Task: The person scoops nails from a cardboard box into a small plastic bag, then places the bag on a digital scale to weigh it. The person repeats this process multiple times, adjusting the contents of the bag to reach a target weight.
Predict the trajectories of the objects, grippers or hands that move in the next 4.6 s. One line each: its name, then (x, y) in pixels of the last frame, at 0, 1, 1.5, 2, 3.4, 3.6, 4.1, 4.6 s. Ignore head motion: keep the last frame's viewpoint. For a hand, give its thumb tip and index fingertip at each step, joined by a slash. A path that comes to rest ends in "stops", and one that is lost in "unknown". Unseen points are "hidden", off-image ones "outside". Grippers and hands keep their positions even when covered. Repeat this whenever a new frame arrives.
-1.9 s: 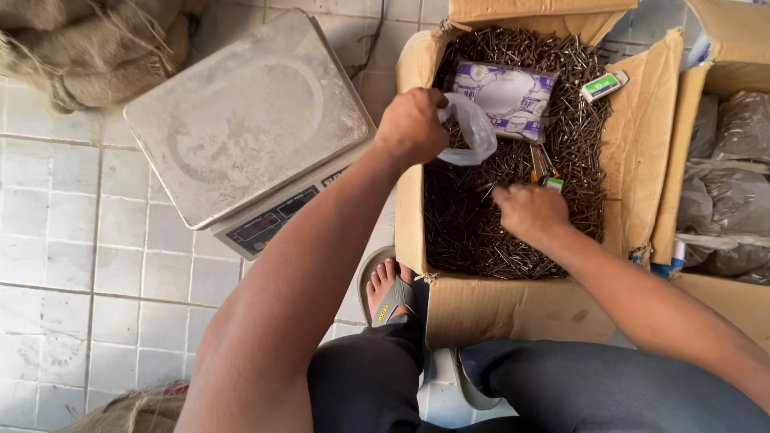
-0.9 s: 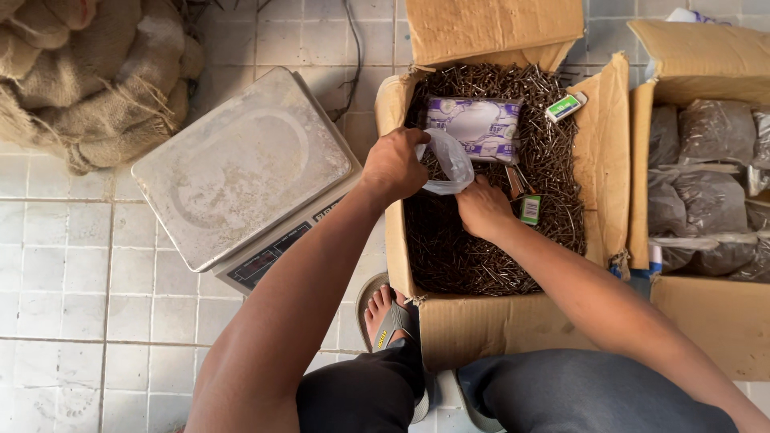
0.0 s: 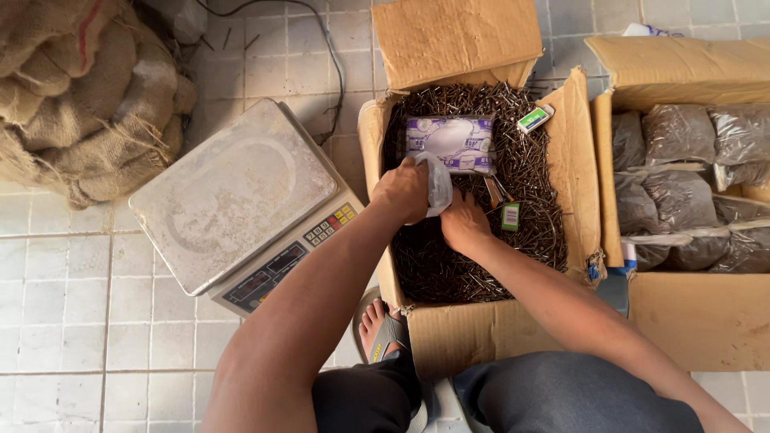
small clear plastic bag: (434, 184) (440, 174) (431, 187) (430, 182) (420, 174) stops
handful of nails: hidden (475, 174) (425, 172) hidden hidden hidden hidden hidden
handful of nails: hidden hidden hidden hidden hidden (442, 217) (456, 210) (449, 165)
left hand: (416, 199)/(423, 173) (417, 181)/(432, 153) (411, 191)/(420, 161) (407, 187)/(414, 158) (393, 185)/(410, 152) stops
right hand: (450, 223)/(448, 210) (475, 179)/(476, 171) (426, 176)/(422, 170) (447, 173)/(446, 168) (444, 229)/(433, 218) (444, 226)/(437, 218) (458, 223)/(451, 210) (446, 174)/(446, 160)

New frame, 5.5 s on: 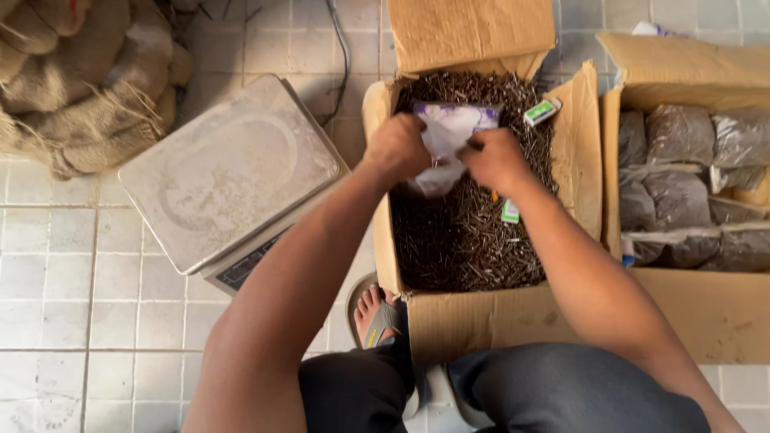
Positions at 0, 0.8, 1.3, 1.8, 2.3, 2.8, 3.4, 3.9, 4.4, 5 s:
handful of nails: hidden hidden hidden hidden hidden (462, 198) (480, 151) (432, 158) hidden hidden
left hand: (425, 141)/(428, 140) (409, 159)/(419, 135) (404, 162)/(417, 139) (405, 164)/(420, 140) (407, 165)/(421, 142) (408, 160)/(424, 134) (411, 168)/(426, 136) (420, 159)/(422, 136) (428, 152)/(432, 163) (415, 153)/(421, 138)
right hand: (460, 152)/(456, 155) (453, 224)/(442, 200) (450, 220)/(445, 198) (456, 232)/(443, 202) (459, 231)/(454, 222) (470, 207)/(465, 200) (484, 158)/(480, 146) (448, 159)/(435, 152) (460, 168)/(463, 162) (480, 146)/(474, 156)

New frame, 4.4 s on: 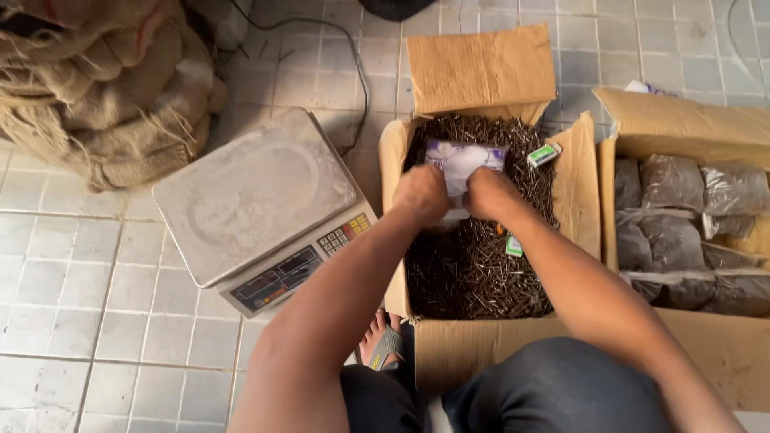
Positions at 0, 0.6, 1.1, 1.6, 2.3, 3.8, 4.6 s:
handful of nails: hidden hidden hidden hidden hidden (514, 207) (446, 195)
left hand: (436, 188)/(439, 199) (423, 188)/(430, 175) (433, 197)/(437, 184) (431, 199)/(435, 186) (434, 207)/(439, 193) (430, 200)/(449, 182) (436, 193)/(440, 172)
right hand: (465, 204)/(468, 200) (485, 186)/(479, 194) (448, 263)/(439, 238) (446, 267)/(441, 236) (445, 262)/(447, 243) (511, 222)/(511, 198) (460, 208)/(443, 196)

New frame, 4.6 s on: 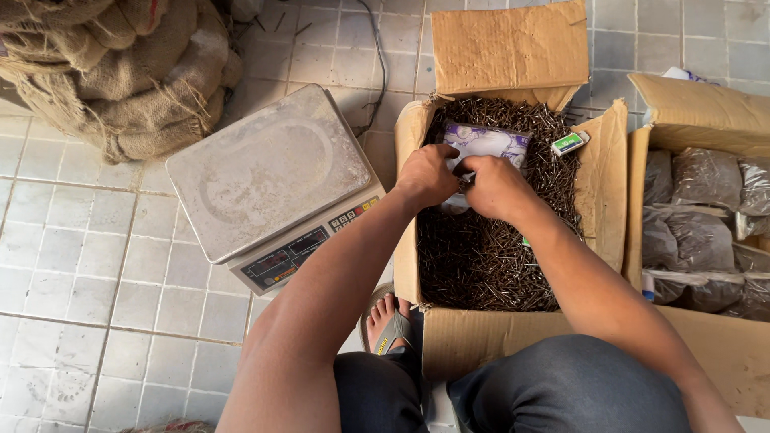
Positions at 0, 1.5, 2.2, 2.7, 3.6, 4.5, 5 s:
small clear plastic bag: (457, 190) (469, 183) stops
handful of nails: hidden hidden hidden hidden (528, 198) (520, 203) (519, 178)
left hand: (453, 177)/(458, 155) (448, 182)/(448, 170) (451, 188)/(450, 172) (450, 185)/(450, 167) (447, 181)/(464, 167) (448, 184)/(454, 171) (446, 180)/(456, 172)
right hand: (477, 193)/(460, 180) (469, 260)/(462, 240) (461, 266)/(463, 250) (467, 245)/(464, 234) (533, 202)/(533, 179) (517, 209)/(521, 191) (527, 186)/(527, 167)

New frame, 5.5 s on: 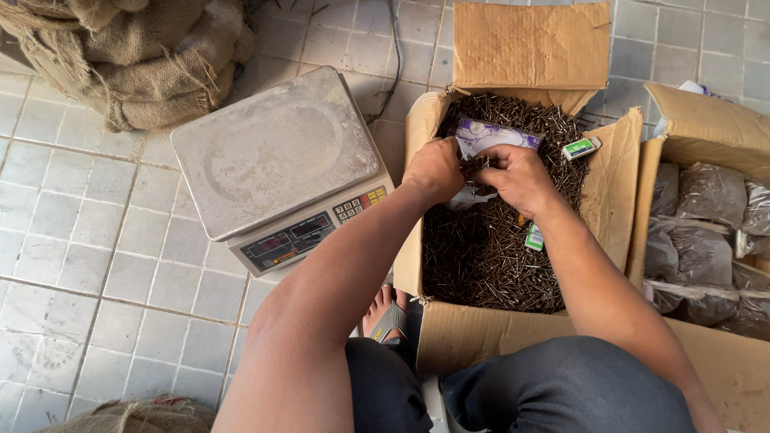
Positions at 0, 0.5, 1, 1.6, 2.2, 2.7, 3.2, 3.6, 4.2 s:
small clear plastic bag: (469, 188) (467, 184) (481, 175) (480, 183) (506, 160) (533, 156) (537, 155) (527, 131) (296, 140)
left hand: (450, 169)/(455, 159) (451, 168)/(457, 157) (466, 151)/(472, 155) (472, 169)/(469, 164) (483, 122)/(497, 125) (500, 124)/(515, 121) (505, 121)/(522, 118) (461, 99)/(497, 92) (230, 135)/(258, 119)
right hand: (472, 177)/(474, 157) (473, 171)/(463, 160) (502, 165)/(501, 161) (495, 181)/(499, 179) (552, 151)/(566, 153) (601, 135)/(607, 140) (605, 139)/(618, 133) (593, 106)/(596, 111) (338, 98)/(340, 110)

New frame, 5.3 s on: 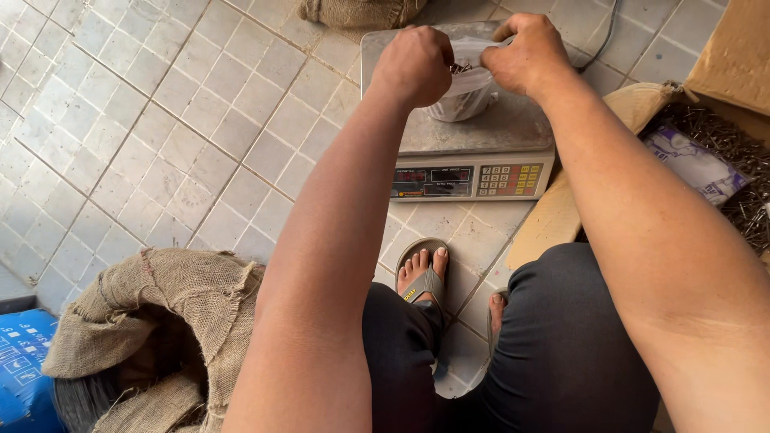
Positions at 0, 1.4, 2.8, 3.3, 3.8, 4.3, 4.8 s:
small clear plastic bag: (464, 87) (460, 112) (496, 95) (601, 106) (739, 211) (671, 218) (657, 216)
left hand: (432, 66)/(450, 66) (433, 99)/(436, 91) (462, 63)/(467, 57) (592, 52)/(599, 57) (722, 169)/(720, 164) (670, 172)/(656, 175) (658, 176)/(648, 166)
right hand: (485, 60)/(493, 44) (483, 103)/(467, 100) (529, 59)/(529, 67) (648, 71)/(668, 89) outside (716, 220)/(715, 223) (636, 262)/(646, 249)

